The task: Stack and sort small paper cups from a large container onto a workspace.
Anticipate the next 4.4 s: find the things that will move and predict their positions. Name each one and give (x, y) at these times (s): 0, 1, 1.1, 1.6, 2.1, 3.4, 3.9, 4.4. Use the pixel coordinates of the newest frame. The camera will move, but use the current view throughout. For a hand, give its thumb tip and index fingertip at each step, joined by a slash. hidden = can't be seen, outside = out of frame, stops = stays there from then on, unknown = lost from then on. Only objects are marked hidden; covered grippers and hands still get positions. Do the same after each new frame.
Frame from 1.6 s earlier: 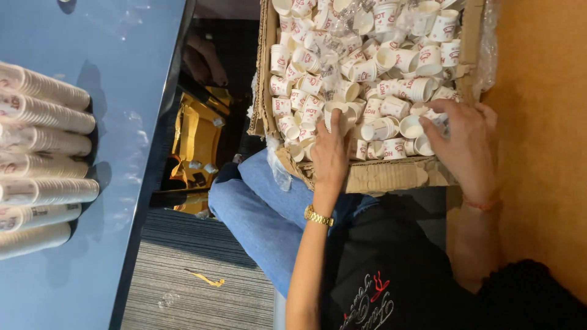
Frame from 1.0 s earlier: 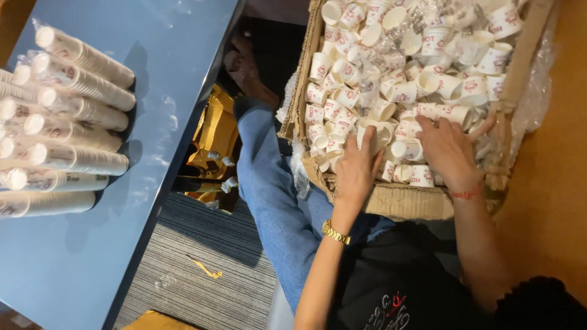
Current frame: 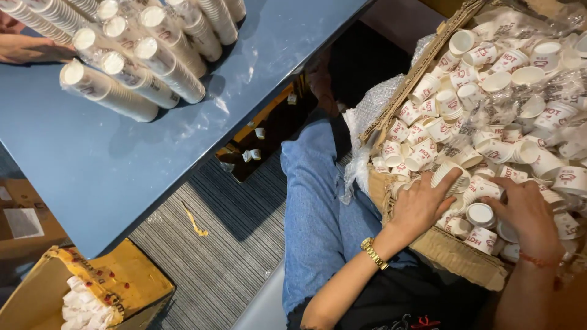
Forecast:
tall stack of white paper cups: (449, 179) (450, 187) (453, 188) (460, 177) (464, 179) (467, 175) (463, 174) (438, 181)
small white paper cup: (482, 189) (489, 175) (471, 181) hidden hidden hidden hidden hidden
small white paper cup: hidden hidden hidden hidden hidden (382, 154) (385, 154) (438, 154)
left hand: (453, 201)/(458, 169) (450, 206)/(456, 171) (448, 208)/(456, 171) (442, 212)/(434, 158) (415, 164)/(414, 142) (382, 181)/(381, 169) (392, 185)/(389, 172) (441, 161)/(440, 131)
right hand: (482, 201)/(495, 181) (489, 178)/(501, 173) (477, 179)/(485, 174) (435, 198)/(478, 165) (434, 188)/(498, 164) (438, 186)/(500, 161) (435, 187)/(495, 159) (425, 200)/(465, 163)

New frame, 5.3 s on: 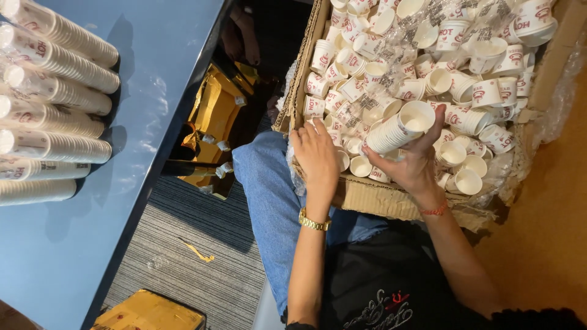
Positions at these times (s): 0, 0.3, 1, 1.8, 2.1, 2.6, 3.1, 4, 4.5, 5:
tall stack of white paper cups: (399, 128) (386, 133) (375, 143) (375, 134) (376, 138) (373, 138) (372, 138) (370, 140) (374, 139) (378, 138)
small white paper cup: (314, 126) (311, 123) (366, 120) hidden hidden hidden hidden hidden hidden hidden
left hand: (322, 142)/(312, 118) (324, 134)/(316, 119) (371, 136)/(360, 116) (337, 108)/(323, 87) (326, 102)/(302, 82) (327, 96)/(322, 83) (323, 98)/(304, 76) (327, 99)/(325, 74) (380, 150)/(390, 120) (325, 100)/(321, 78)
right hand: (368, 151)/(441, 105) (364, 151)/(410, 115) (361, 170)/(385, 119) (359, 163)/(394, 111) (357, 162)/(394, 115) (356, 162)/(392, 114) (356, 163)/(392, 114) (360, 167)/(389, 115) (368, 163)/(386, 123) (358, 164)/(396, 113)

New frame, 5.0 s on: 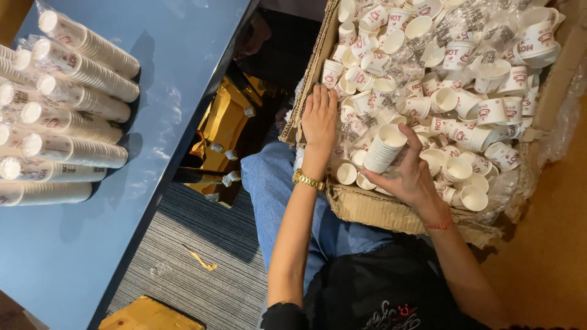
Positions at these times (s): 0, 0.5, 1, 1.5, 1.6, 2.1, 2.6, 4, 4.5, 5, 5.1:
tall stack of white paper cups: (385, 148) (382, 148) (390, 144) (398, 140) (404, 136) (401, 137) (400, 140) (378, 146) (392, 139) (160, 167) (132, 193)
small white paper cup: hidden hidden hidden hidden (360, 154) (354, 153) (344, 138) hidden hidden hidden hidden
left hand: (333, 109)/(330, 88) (349, 120)/(354, 90) (384, 148)/(390, 123) (359, 155)/(360, 129) (361, 170)/(357, 151) (356, 167)/(349, 164) (358, 150)/(346, 148) (387, 151)/(373, 140) (388, 171)/(365, 124) (188, 188)/(154, 185) (158, 207)/(122, 212)
right hand: (365, 173)/(403, 124) (366, 174)/(399, 123) (375, 176)/(397, 128) (375, 163)/(428, 116) (376, 159)/(432, 115) (374, 160)/(429, 114) (373, 162)/(426, 115) (373, 179)/(400, 127) (380, 168)/(414, 128) (371, 168)/(406, 123) (374, 166)/(406, 124)

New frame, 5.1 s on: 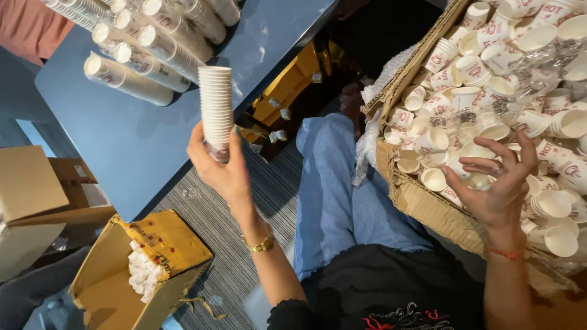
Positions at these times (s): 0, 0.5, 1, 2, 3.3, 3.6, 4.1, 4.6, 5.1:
tall stack of white paper cups: (216, 110) (180, 104) (192, 88) (204, 95) (204, 95) (204, 95) (204, 95) (202, 98) (203, 91)
clear plastic sleeve: hidden hidden hidden hidden (303, 146) (240, 69) (202, 69) (211, 93) (210, 88)
left hand: (234, 131)/(204, 124) (185, 102)/(130, 95) (195, 95)/(155, 73) (431, 124)/(435, 116) (273, 165)/(268, 160) (196, 127)/(183, 123) (213, 95)/(207, 92) (201, 107)/(178, 95) (232, 108)/(208, 99)
right hand: (449, 168)/(515, 133) (449, 166)/(512, 132) (450, 163)/(502, 128) (466, 162)/(470, 153) (303, 158)/(297, 134) (246, 100)/(242, 90) (237, 79)/(229, 74) (224, 105)/(210, 63) (233, 123)/(224, 83)

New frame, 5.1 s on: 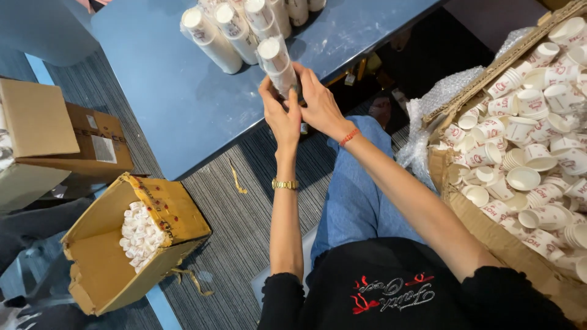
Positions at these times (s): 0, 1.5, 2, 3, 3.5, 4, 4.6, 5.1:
tall stack of white paper cups: (278, 66) (369, 176) (351, 188) (359, 193) (362, 193) (329, 186) (230, 70) (227, 56)
clear plastic sleeve: (278, 66) (368, 176) (352, 189) (358, 193) (362, 192) (329, 186) (230, 70) (226, 56)
left hand: (291, 91)/(271, 77) (333, 176)/(314, 156) (354, 197)/(359, 179) (352, 193)/(358, 181) (359, 215)/(355, 188) (301, 170)/(311, 161) (237, 76)/(249, 65) (224, 72)/(261, 68)
right hand: (288, 105)/(294, 65) (381, 188)/(384, 173) (374, 197)/(378, 188) (363, 214)/(363, 198) (368, 210)/(365, 192) (363, 216)/(373, 181) (392, 213)/(415, 180) (394, 213)/(418, 178)

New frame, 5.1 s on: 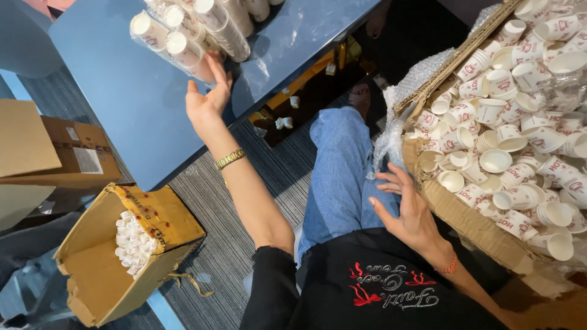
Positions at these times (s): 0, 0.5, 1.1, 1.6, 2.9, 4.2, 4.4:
tall stack of white paper cups: (191, 55) (183, 59) (232, 59) stops
clear plastic sleeve: (191, 55) (183, 59) (232, 59) stops
short stack of printed paper cups: hidden hidden hidden hidden (515, 166) (531, 158) (536, 156)
left hand: (190, 73)/(230, 65) (182, 70)/(212, 60) (347, 153)/(353, 153) (468, 201)/(471, 164) (442, 156)/(440, 145) (450, 164)/(443, 136) (449, 165)/(445, 136)
right hand: (373, 201)/(393, 163) (373, 203)/(392, 167) (504, 176)/(523, 157) outside (503, 171)/(518, 145) (554, 173)/(565, 169) (561, 175)/(575, 170)

